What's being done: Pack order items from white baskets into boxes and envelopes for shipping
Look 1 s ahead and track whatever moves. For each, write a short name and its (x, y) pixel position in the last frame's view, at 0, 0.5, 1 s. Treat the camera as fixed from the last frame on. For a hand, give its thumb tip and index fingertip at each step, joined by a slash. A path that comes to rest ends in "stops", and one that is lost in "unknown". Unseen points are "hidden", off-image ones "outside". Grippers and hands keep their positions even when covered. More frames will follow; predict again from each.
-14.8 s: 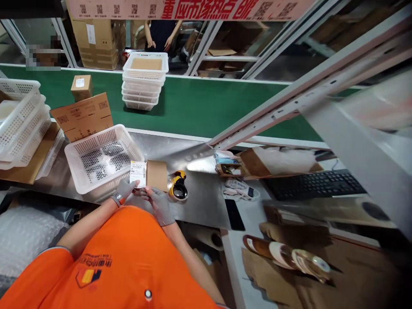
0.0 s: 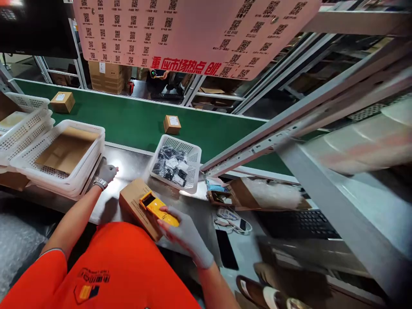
yellow tape dispenser: hidden (154, 205) (183, 237)
left hand: (120, 170)/(119, 175) (128, 184)/(125, 187) (134, 183)/(129, 192)

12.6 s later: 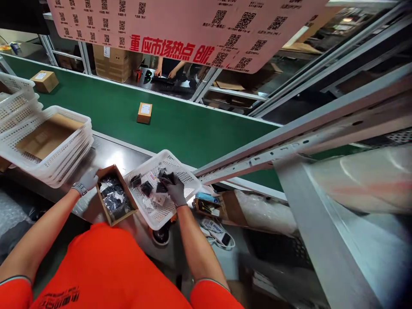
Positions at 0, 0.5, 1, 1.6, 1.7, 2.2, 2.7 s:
handful of bagged black parts: (165, 179) (110, 185) (111, 191) (114, 192) (117, 196) (115, 193) (114, 194)
left hand: (97, 177)/(103, 171) (99, 176)/(106, 170) (100, 177)/(108, 171) (106, 180)/(109, 167) (114, 189)/(116, 173) (129, 213)/(131, 186) (124, 212)/(135, 191)
right hand: (162, 178)/(165, 174) (112, 192)/(107, 180) (113, 193)/(109, 184) (144, 182)/(143, 173) (152, 197)/(154, 179) (144, 193)/(148, 187) (145, 193)/(147, 186)

